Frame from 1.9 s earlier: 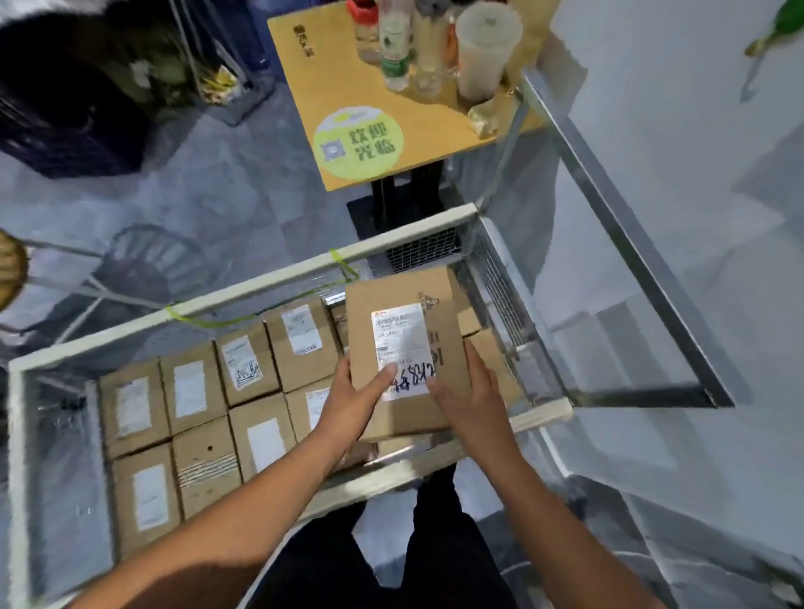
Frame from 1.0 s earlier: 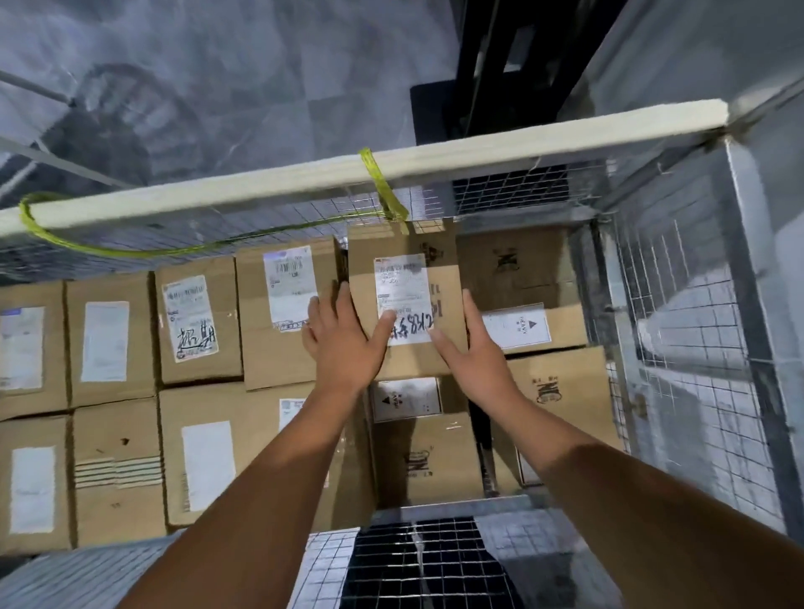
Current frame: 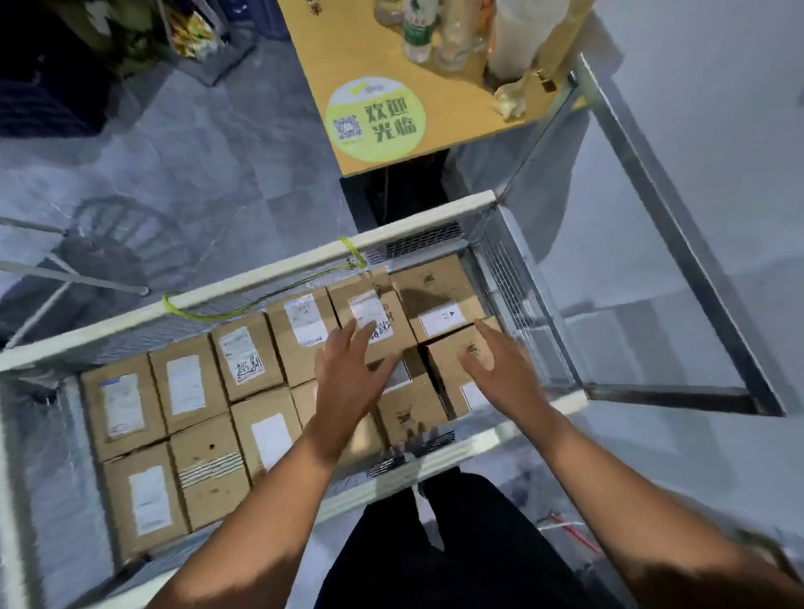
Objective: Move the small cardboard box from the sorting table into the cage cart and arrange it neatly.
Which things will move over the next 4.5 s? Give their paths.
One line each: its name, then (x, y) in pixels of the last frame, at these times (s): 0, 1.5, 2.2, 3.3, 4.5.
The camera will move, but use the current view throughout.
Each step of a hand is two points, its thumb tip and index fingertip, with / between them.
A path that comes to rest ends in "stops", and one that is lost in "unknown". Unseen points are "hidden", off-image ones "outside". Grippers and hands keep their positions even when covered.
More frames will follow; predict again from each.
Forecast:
left hand: (396, 350)/(373, 321) outside outside outside (537, 584)/(518, 484)
right hand: (460, 349)/(476, 319) outside unknown

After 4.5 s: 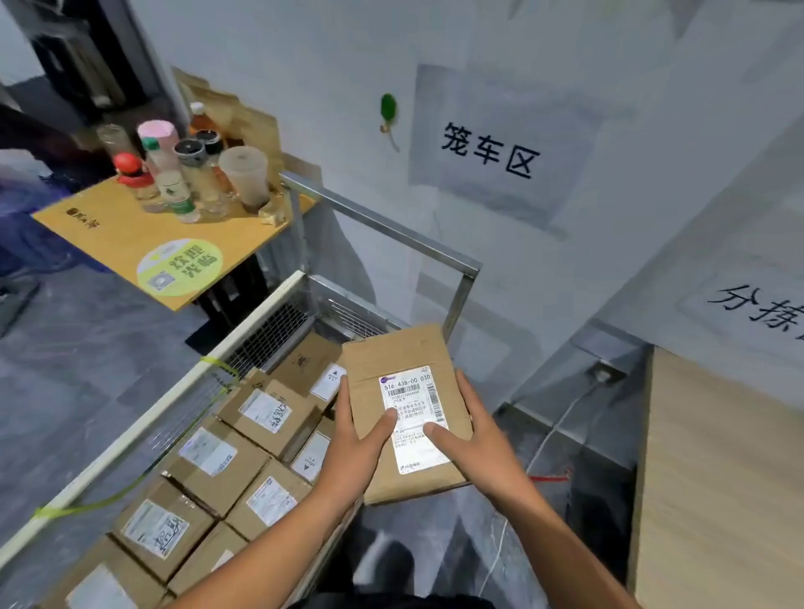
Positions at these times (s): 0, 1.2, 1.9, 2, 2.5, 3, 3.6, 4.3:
cardboard box with purple-logo label: (406, 412) (319, 413) (323, 442) (324, 441) (324, 454) (325, 446) stops
left hand: (396, 409)/(357, 369) (321, 418)/(289, 434) (325, 442)/(284, 461) (324, 441)/(286, 459) (324, 452)/(292, 456) (320, 446)/(289, 450) (307, 424)/(274, 419) (549, 398)/(525, 353)
right hand: (427, 426)/(451, 371) (329, 416)/(328, 385) (337, 447)/(330, 407) (339, 446)/(331, 405) (343, 453)/(323, 417) (339, 437)/(328, 408) (326, 387)/(329, 363) (618, 405)/(638, 379)

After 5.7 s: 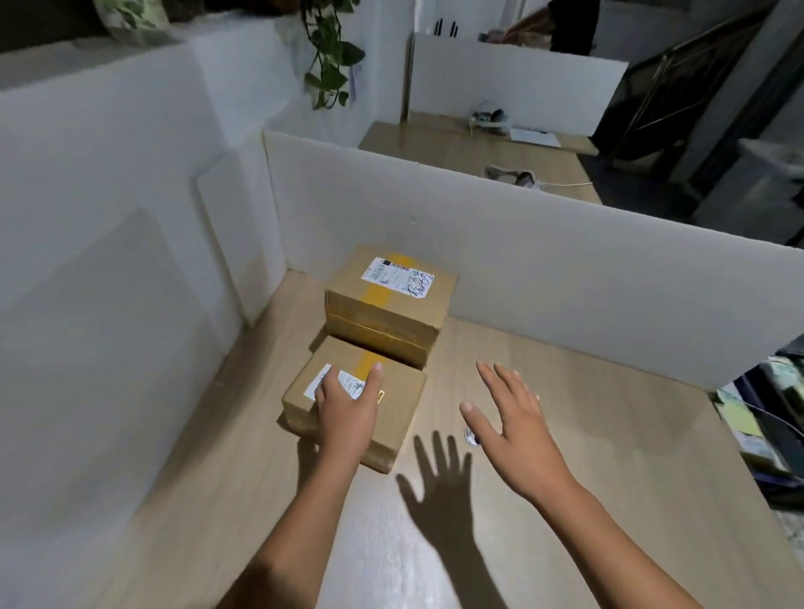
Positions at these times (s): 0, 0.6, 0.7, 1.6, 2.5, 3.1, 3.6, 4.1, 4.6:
cardboard box with yellow tape and central label: (391, 295) (397, 299) (402, 304) outside hidden hidden hidden hidden hidden
left hand: (374, 363)/(335, 363) (392, 305)/(339, 311) (394, 315)/(353, 307) outside unknown
right hand: (470, 404)/(476, 362) (436, 294)/(466, 265) (439, 302)/(472, 274) outside unknown

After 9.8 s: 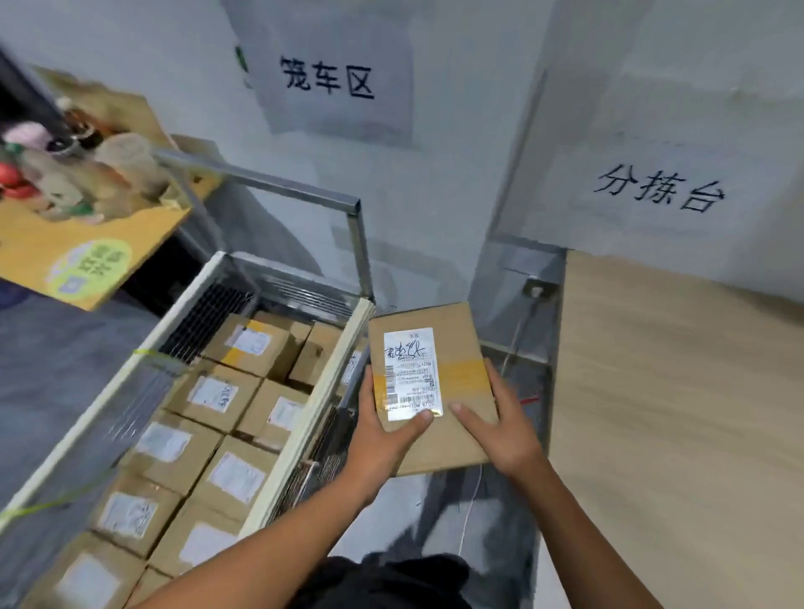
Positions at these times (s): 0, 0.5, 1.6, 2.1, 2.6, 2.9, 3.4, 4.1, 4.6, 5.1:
cardboard box with yellow tape and off-center label: (431, 387) (222, 419) (272, 331) (304, 358) (307, 367) (305, 368) (310, 378) (300, 365) stops
left hand: (433, 416)/(376, 363) (231, 443)/(172, 435) (268, 329)/(243, 359) (301, 359)/(277, 381) (294, 364)/(261, 380) (292, 367)/(258, 380) (298, 378)/(266, 389) (271, 357)/(240, 363) (266, 321)/(241, 315) (427, 283)/(412, 251)
right hand: (450, 404)/(473, 361) (232, 422)/(228, 379) (275, 317)/(269, 305) (299, 349)/(300, 330) (303, 360)/(302, 339) (304, 360)/(302, 339) (311, 372)/(307, 347) (286, 350)/(295, 338) (297, 302)/(314, 286) (483, 297)/(512, 278)

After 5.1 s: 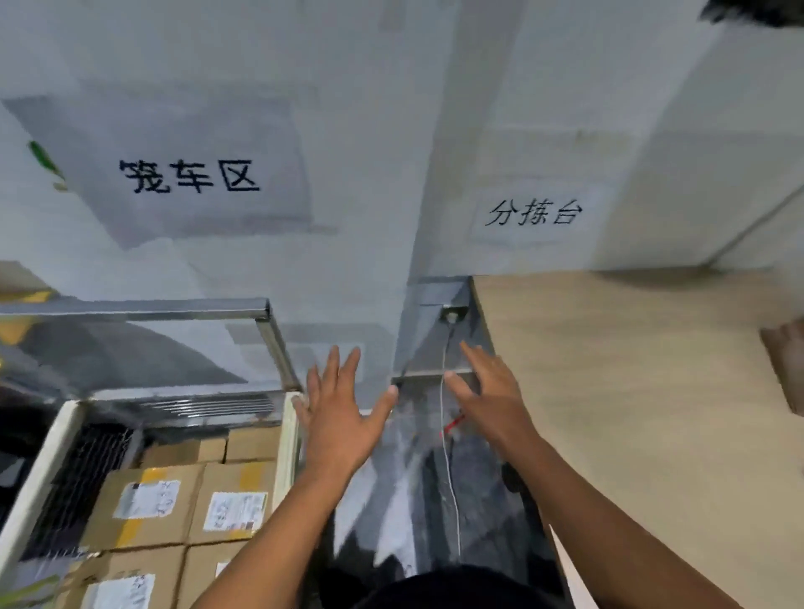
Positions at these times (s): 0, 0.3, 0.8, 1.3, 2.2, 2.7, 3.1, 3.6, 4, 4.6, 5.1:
cardboard box with red-and-white tape: (788, 362) (788, 362) (788, 362) (788, 362) (731, 468) (676, 528) (601, 462) (402, 451) (260, 477) (201, 437) (249, 416)
left hand: (394, 384)/(357, 347) (618, 402)/(580, 346) outside outside outside (788, 556)/(749, 493) (693, 504)/(635, 442) (429, 487)/(378, 451) (211, 518)/(166, 506) (166, 455)/(154, 461) (194, 457)/(168, 452)
right hand: (447, 373)/(463, 340) (693, 426)/(710, 401) outside outside outside outside (752, 539)/(774, 492) (467, 493)/(474, 420) (252, 491)/(253, 428) (169, 440)/(151, 404) (227, 459)/(200, 434)

